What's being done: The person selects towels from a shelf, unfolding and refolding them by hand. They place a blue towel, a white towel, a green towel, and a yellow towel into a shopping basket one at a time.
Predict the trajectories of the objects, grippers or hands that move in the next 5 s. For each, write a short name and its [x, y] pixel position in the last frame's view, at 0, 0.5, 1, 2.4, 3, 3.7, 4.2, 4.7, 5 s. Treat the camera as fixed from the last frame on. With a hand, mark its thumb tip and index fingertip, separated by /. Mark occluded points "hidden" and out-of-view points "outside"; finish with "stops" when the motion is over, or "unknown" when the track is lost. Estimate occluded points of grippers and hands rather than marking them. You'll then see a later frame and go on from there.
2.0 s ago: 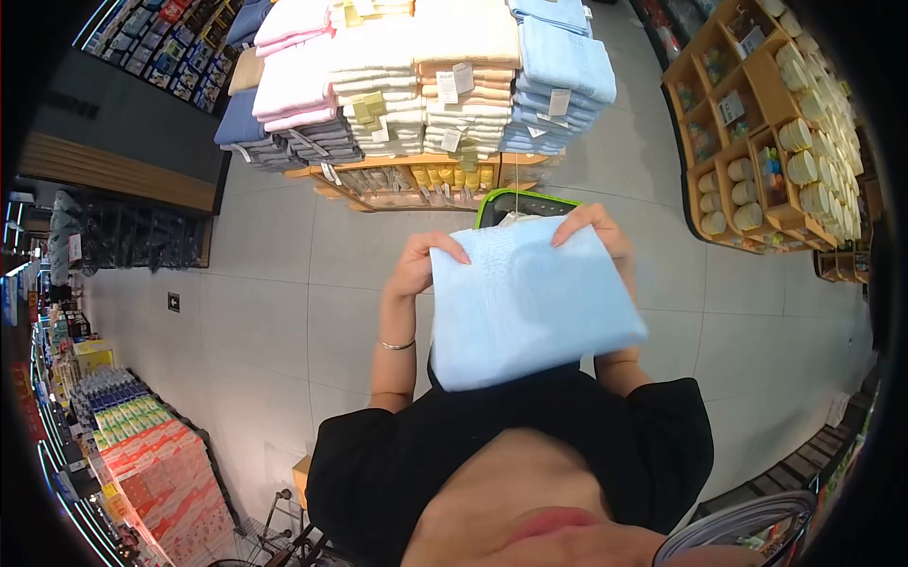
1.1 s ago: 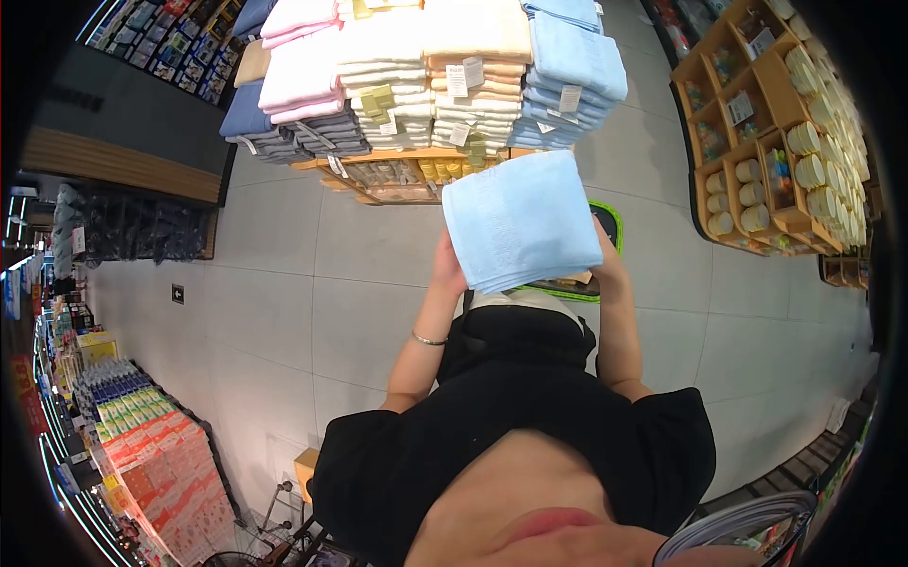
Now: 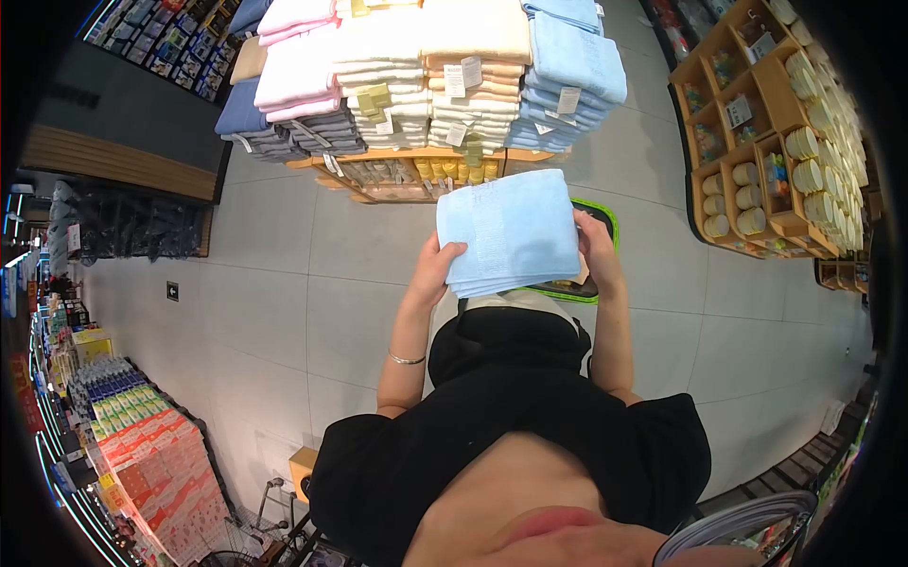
light blue towel: [508, 232] [530, 201] [466, 210] outside outside [569, 5] outside outside outside
left hand: [465, 245]/[466, 227] [488, 241]/[460, 202] [416, 208]/[444, 188] [398, 95]/[433, 91] [385, 99]/[411, 93] [410, 91]/[437, 89] [429, 86]/[454, 86] [408, 106]/[430, 105] [410, 103]/[433, 102]
right hand: [571, 220]/[559, 214] [581, 218]/[596, 163] [541, 241]/[516, 222] outside outside outside outside outside outside

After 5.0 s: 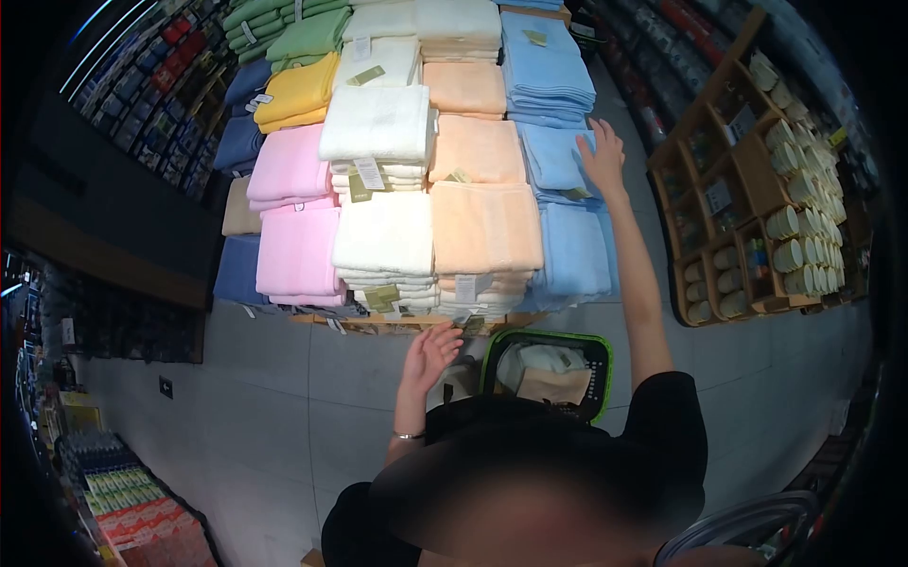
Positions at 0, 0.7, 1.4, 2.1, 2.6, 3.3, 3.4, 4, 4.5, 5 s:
left hand: [428, 329]/[449, 324] [431, 329]/[454, 322] [429, 338]/[450, 333] [425, 342]/[446, 337] [586, 305]/[607, 286] [588, 282]/[593, 253] [588, 274]/[591, 246] [593, 286]/[597, 258] [505, 388]/[498, 377] [415, 502]/[414, 510]
right hand: [575, 146]/[593, 130] [531, 168]/[558, 142] [570, 172]/[573, 161] [581, 181]/[593, 178] [589, 168]/[588, 172] [601, 181]/[608, 180] [595, 185]/[605, 184] [599, 215]/[606, 226] [631, 231]/[616, 236] [552, 458]/[556, 462]

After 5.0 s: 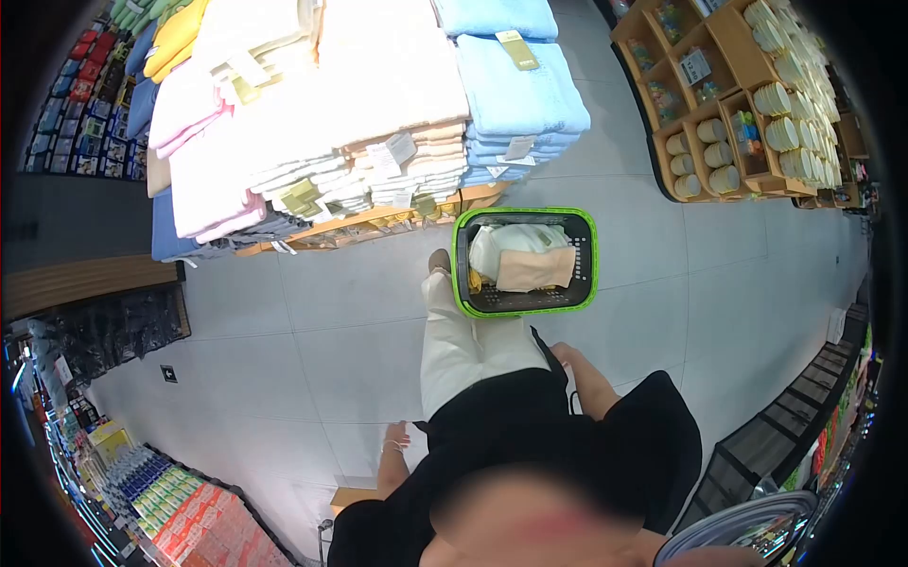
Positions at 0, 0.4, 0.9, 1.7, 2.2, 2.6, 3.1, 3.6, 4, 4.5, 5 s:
peach towel: [536, 269] [536, 269] [537, 267] [503, 321] [490, 297] [378, 227] [338, 221] [316, 241] [307, 321] [297, 284] [301, 285]
left hand: [405, 421]/[407, 430] [447, 383]/[447, 392] [475, 380]/[475, 382] [424, 294]/[442, 277] [450, 322]/[457, 294] [368, 322]/[369, 274] [318, 278]/[327, 252] [250, 253]/[257, 227] [216, 354]/[223, 354] [221, 302]/[235, 266] [237, 301]/[244, 270]
right hand: [542, 351]/[547, 355] [525, 273]/[529, 266] [515, 264]/[514, 255] [546, 347]/[540, 328] [520, 249]/[499, 247] [377, 296]/[388, 275] [318, 287]/[313, 264] [365, 261]/[362, 220] [313, 257]/[301, 234] [292, 272]/[277, 239] [315, 261]/[299, 230]

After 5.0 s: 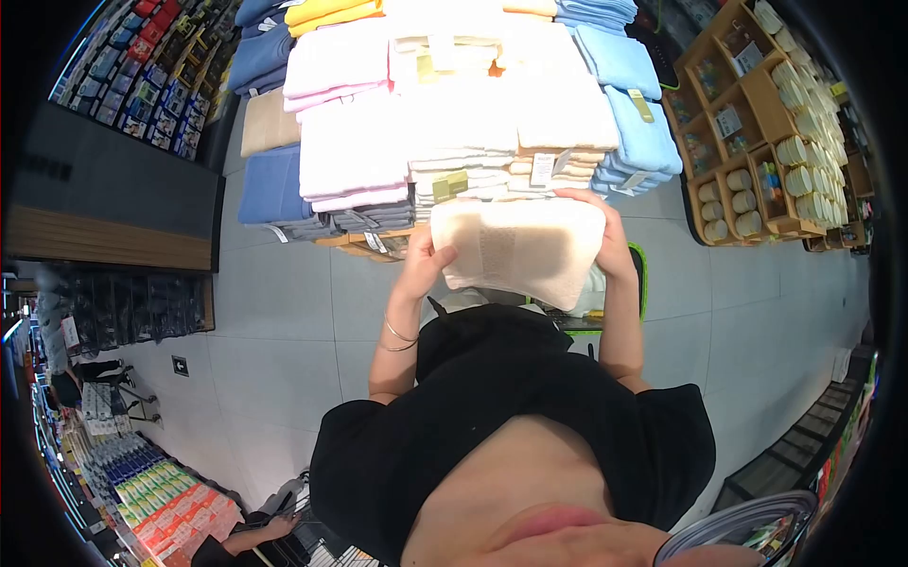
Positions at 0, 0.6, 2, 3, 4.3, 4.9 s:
peach towel: [516, 248] [503, 248] [518, 280] [560, 106] [594, 52] [571, 91]
left hand: [459, 249]/[465, 222] [477, 263]/[472, 230] [475, 230]/[511, 234] [529, 89]/[525, 77] [551, 50]/[545, 11] [530, 102]/[545, 87]
right hand: [569, 221]/[558, 194] [554, 239]/[536, 220] [556, 253]/[563, 200] [593, 100]/[593, 99] [635, 71]/[642, 44] [626, 95]/[619, 93]

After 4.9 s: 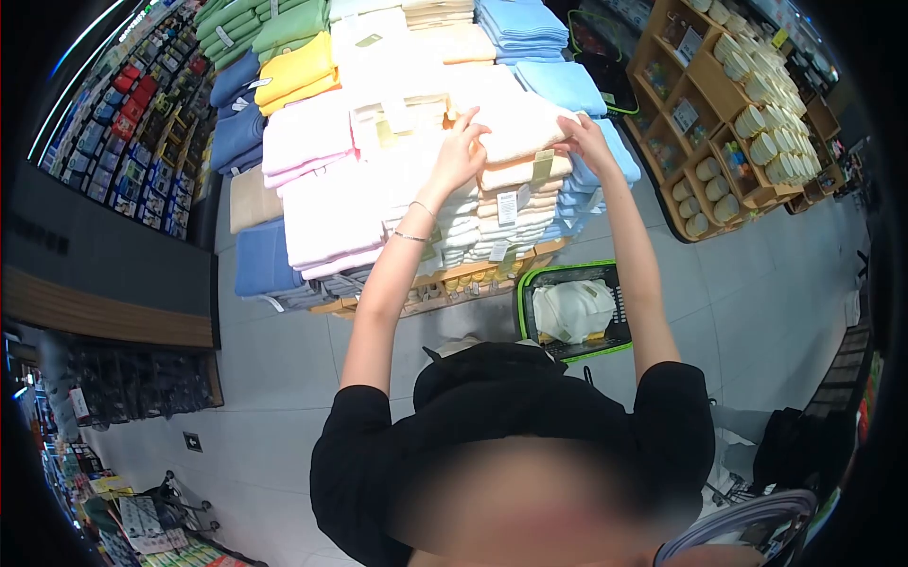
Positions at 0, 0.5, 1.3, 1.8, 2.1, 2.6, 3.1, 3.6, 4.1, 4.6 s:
white towel: [576, 309] [576, 309] [576, 309] [576, 309] [576, 306] [577, 304] [577, 305] [577, 308] [577, 310] [591, 284]
left hand: [478, 147]/[489, 130] [508, 146]/[497, 123] [510, 309]/[507, 298] [510, 384]/[510, 385] [515, 386]/[516, 389] [503, 397]/[505, 400] [501, 399]/[502, 403] [503, 396]/[504, 399] [503, 399]/[504, 402] [520, 371]/[520, 374]
right hand: [566, 119]/[560, 118] [557, 154]/[564, 150] [590, 363]/[593, 364] [564, 317]/[569, 312] [562, 311]/[566, 304] [562, 308]/[564, 302] [566, 315]/[568, 313] [561, 316]/[565, 315] [559, 316]/[562, 314] [610, 289]/[608, 288]

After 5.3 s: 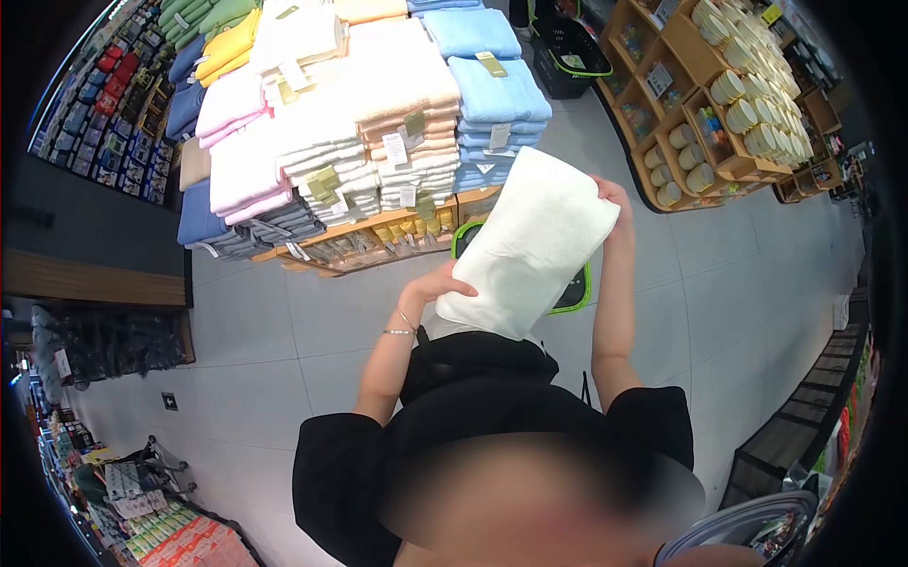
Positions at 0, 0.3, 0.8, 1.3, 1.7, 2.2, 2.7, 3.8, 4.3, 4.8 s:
white towel: [528, 244] [509, 239] [439, 198] [376, 187] [343, 196] [330, 178] [332, 204] [287, 111] [291, 117] [294, 116]
left hand: [476, 297]/[489, 271] [437, 307]/[457, 266] [351, 252]/[374, 225] [314, 206]/[352, 179] [281, 193]/[319, 167] [332, 211]/[317, 145] [259, 196]/[250, 163] [246, 131]/[247, 132] [262, 134]/[258, 128] [271, 133]/[266, 129]
right hand: [601, 196]/[571, 178] [596, 161]/[564, 144] [529, 131]/[491, 118] [432, 158]/[411, 155] [409, 145]/[405, 143] [373, 155]/[358, 159] [341, 143]/[321, 155] [314, 92]/[327, 68] [320, 125]/[321, 112] [332, 131]/[325, 110]

